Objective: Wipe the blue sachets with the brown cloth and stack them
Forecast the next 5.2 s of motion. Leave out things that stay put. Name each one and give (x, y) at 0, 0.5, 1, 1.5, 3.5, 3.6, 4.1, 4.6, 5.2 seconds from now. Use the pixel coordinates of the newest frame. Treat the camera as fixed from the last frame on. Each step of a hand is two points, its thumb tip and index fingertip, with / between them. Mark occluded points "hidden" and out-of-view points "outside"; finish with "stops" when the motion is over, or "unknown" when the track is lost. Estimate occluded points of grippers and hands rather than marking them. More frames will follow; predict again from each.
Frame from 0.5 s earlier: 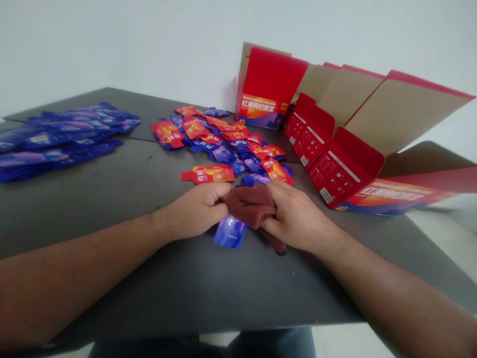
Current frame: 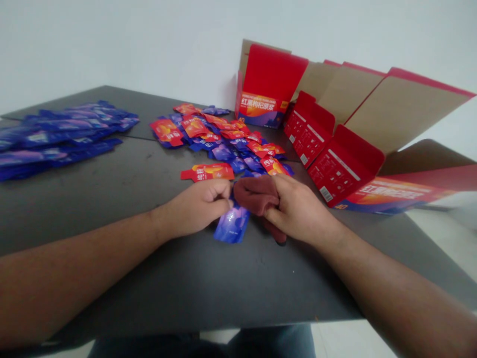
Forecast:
brown cloth: (257, 197) (257, 198) (250, 213) (254, 202) (260, 192) (250, 215) (256, 198) (263, 189) (263, 188)
right hand: (263, 208)/(258, 197) (263, 208)/(258, 197) (263, 214)/(260, 206) (263, 211)/(258, 200) (267, 201)/(255, 189) (261, 221)/(255, 211) (263, 209)/(255, 196) (267, 194)/(255, 178) (267, 196)/(255, 181)

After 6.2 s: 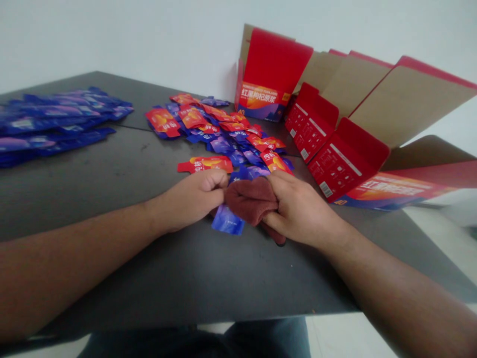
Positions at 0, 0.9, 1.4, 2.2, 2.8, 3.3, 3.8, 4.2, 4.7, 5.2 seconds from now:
blue sachet: (230, 214) (223, 199) (233, 202) (236, 204) (236, 208) (229, 211) stops
brown cloth: (252, 202) (279, 191) (278, 189) (274, 190) (270, 193) (252, 194) (250, 198) (254, 191) (253, 191) (252, 194)
left hand: (231, 196)/(222, 199) (238, 188)/(236, 195) (240, 185)/(248, 193) (234, 193)/(225, 198) stops
right hand: (264, 208)/(262, 200) (276, 188)/(263, 175) (272, 185)/(264, 177) (266, 184)/(261, 180) (263, 186)/(257, 182) (261, 204)/(258, 194) (262, 207)/(261, 199) (263, 202)/(261, 195) stops

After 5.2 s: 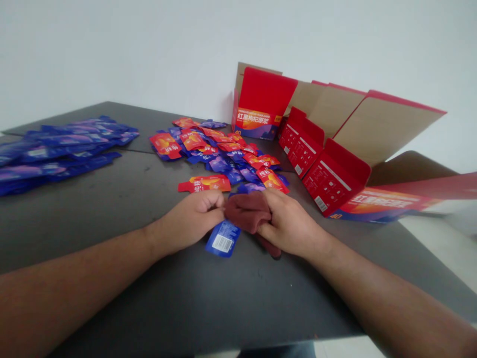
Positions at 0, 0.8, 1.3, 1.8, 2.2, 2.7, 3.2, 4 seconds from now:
brown cloth: (248, 213) (251, 210) (251, 209) (252, 205) (252, 204) (256, 202) (254, 203) (257, 200)
right hand: (258, 222)/(254, 213) (259, 219)/(255, 210) (259, 220)/(254, 211) (260, 217)/(254, 207) (259, 215)/(250, 203) (260, 213)/(250, 200) (259, 215)/(247, 199) (261, 209)/(245, 192)

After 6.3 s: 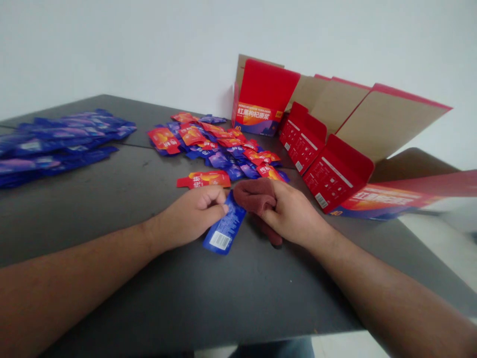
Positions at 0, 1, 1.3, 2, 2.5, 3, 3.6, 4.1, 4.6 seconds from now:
blue sachet: (226, 225) (225, 228) (225, 227) (221, 232) (222, 232) (225, 226) (228, 219) (228, 206) (229, 208)
brown cloth: hidden (249, 207) (251, 205) (246, 220) (246, 218) (247, 214) (245, 215) (237, 233) (232, 251)
left hand: (227, 208)/(218, 214) (228, 208)/(218, 215) (227, 207)/(217, 214) (226, 207)/(218, 213) (226, 207)/(217, 214) (226, 204)/(218, 212) (227, 201)/(218, 210) stops

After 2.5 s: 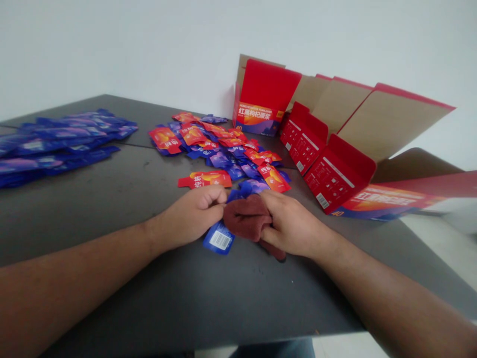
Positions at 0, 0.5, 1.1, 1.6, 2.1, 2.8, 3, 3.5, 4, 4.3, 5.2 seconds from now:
blue sachet: (223, 232) (226, 225) (229, 218) (230, 206) (230, 208) (231, 201) (230, 208) (230, 207) (231, 203) (230, 208) (230, 207)
brown cloth: (247, 218) (248, 213) (246, 214) (238, 233) (233, 251) (242, 224) (234, 250) (236, 244) (240, 229) (235, 248) (238, 242)
left hand: (228, 207)/(218, 213) (228, 204)/(219, 212) (228, 201)/(219, 209) stops
right hand: (260, 223)/(253, 214) (260, 221)/(255, 213) (257, 224)/(256, 216) (251, 233)/(249, 226) (247, 242)/(241, 231) (254, 230)/(251, 222) (247, 243)/(240, 231) (250, 239)/(244, 229) (254, 232)/(249, 223) (250, 240)/(244, 230) (251, 237)/(246, 227)

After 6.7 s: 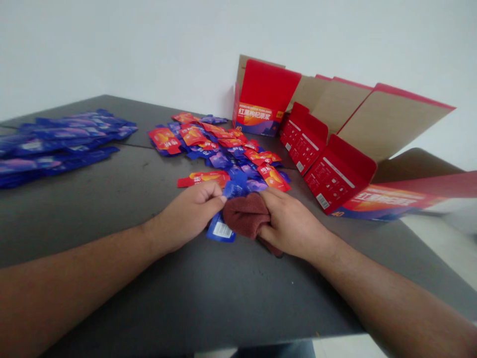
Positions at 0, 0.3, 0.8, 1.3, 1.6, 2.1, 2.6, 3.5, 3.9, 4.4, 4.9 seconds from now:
blue sachet: (227, 212) (228, 207) (228, 217) (228, 219) (228, 218) (228, 219) (226, 223) (229, 211) (229, 211) (228, 211) (227, 221)
brown cloth: (247, 216) (243, 224) (253, 203) (251, 205) (253, 203) (252, 204) (249, 214) (243, 232) (243, 232) (245, 225) (251, 207)
right hand: (257, 224)/(255, 215) (255, 227)/(250, 216) (260, 215)/(254, 204) (260, 216)/(253, 205) (260, 215)/(253, 204) (260, 215)/(255, 204) (259, 222)/(254, 213) (258, 228)/(254, 221) (257, 229)/(254, 222) (258, 227)/(255, 220) (260, 220)/(254, 210)

